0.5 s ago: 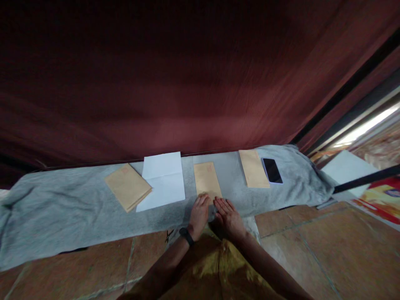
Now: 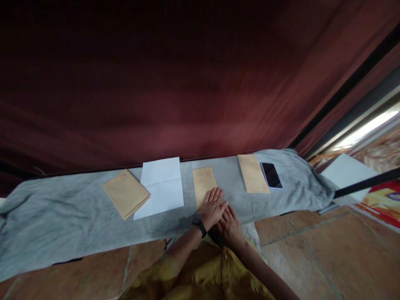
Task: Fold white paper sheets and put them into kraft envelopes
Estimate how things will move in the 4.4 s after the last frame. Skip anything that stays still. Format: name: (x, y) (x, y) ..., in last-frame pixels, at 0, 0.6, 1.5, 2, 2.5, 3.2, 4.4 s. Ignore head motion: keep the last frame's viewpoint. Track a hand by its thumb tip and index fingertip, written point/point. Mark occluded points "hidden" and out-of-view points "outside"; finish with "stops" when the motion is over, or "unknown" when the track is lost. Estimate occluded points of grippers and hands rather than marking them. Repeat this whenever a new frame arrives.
kraft envelope: (206, 187) (206, 187) (207, 187) (215, 187) (209, 187) (209, 190) (207, 185)
left hand: (226, 204)/(224, 192) (212, 195)/(212, 186) (205, 203)/(202, 193) (210, 201)/(206, 189) (203, 204)/(203, 193) (218, 180)/(218, 172) (213, 225)/(216, 209)
right hand: (216, 223)/(212, 212) (216, 221)/(213, 208) (213, 213)/(212, 200) (217, 203)/(216, 209) (215, 218)/(213, 204) (215, 218)/(213, 204) (208, 192)/(207, 182)

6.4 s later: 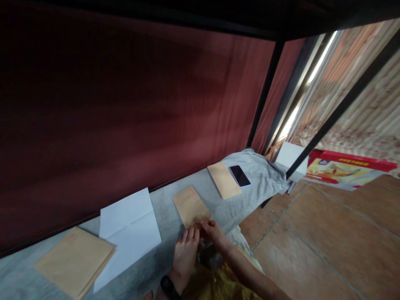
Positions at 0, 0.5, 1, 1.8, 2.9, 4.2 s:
kraft envelope: (192, 208) (224, 179) stops
white paper sheet: (129, 233) (129, 233) (129, 233) (129, 232) (190, 214) (189, 214)
left hand: (191, 241)/(198, 231) (181, 246)/(184, 237) (166, 242)/(162, 231) (153, 246)/(155, 239) (198, 236)/(191, 221) (197, 203)/(190, 194)
right hand: (201, 220)/(202, 231) (230, 187)/(233, 192) (232, 191)/(231, 196) (230, 196)/(230, 199) (211, 216)/(210, 208) (206, 219)/(206, 205)

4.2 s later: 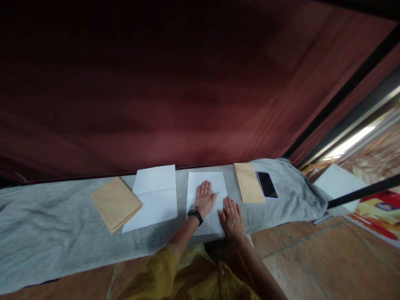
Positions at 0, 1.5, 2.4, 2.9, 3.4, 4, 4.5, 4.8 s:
left hand: (216, 194)/(211, 183) (201, 190)/(196, 181) (207, 221)/(202, 205) (193, 235)/(198, 223) (192, 227)/(197, 228) (182, 195)/(183, 193) (199, 207)/(199, 195) (205, 210)/(206, 199)
right hand: (221, 212)/(224, 199) (217, 193)/(219, 182) (220, 213)/(224, 200) (233, 215)/(228, 205) (237, 218)/(229, 206) (225, 203)/(223, 203) (226, 203)/(224, 199) (221, 203)/(221, 194)

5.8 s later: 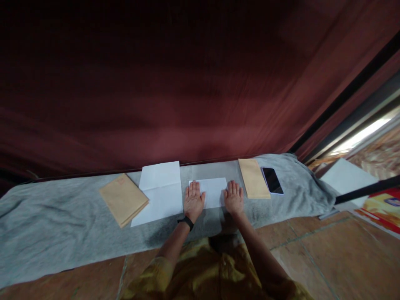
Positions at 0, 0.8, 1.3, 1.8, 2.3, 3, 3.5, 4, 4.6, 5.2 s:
left hand: (203, 194)/(197, 183) (207, 193)/(203, 183) (207, 192)/(202, 182) (206, 206)/(206, 194) (204, 209)/(207, 196) (202, 212)/(197, 199) (216, 220)/(213, 205) (216, 222)/(212, 205) (216, 205)/(213, 192) (214, 191)/(212, 181)
right hand: (224, 191)/(228, 182) (217, 192)/(218, 182) (217, 191)/(218, 182) (217, 191)/(218, 182) (207, 208)/(207, 196) (223, 210)/(226, 197) (216, 215)/(215, 201) (219, 216)/(220, 202) stops

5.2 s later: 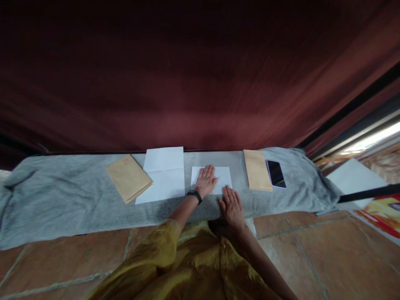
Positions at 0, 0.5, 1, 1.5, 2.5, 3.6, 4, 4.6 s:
left hand: (216, 179)/(215, 169) (215, 204)/(216, 190) (214, 208)/(215, 196) (211, 201)/(207, 187) (204, 179)/(197, 169) (206, 181)/(198, 170) (216, 184)/(212, 173) (206, 179)/(201, 169)
right hand: (221, 202)/(223, 189) (222, 200)/(223, 189) (208, 185)/(207, 176) (215, 179)/(216, 170) (217, 179)/(219, 170) (218, 183)/(221, 173) stops

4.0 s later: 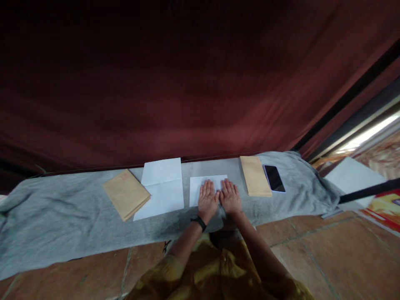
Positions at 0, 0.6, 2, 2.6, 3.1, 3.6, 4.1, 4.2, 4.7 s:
left hand: (215, 193)/(211, 183) (205, 188)/(199, 179) (204, 191)/(197, 181) (211, 206)/(208, 193) (202, 209)/(197, 195) (212, 202)/(215, 189) (206, 191)/(208, 181) (205, 189)/(206, 180) (201, 188)/(196, 178)
right hand: (221, 193)/(223, 182) (220, 192)/(222, 182) (224, 192)/(228, 183) (216, 205)/(218, 192) (226, 204)/(229, 192) (211, 196)/(209, 187) (208, 188)/(208, 180) (208, 187)/(208, 179) (219, 186)/(222, 178)

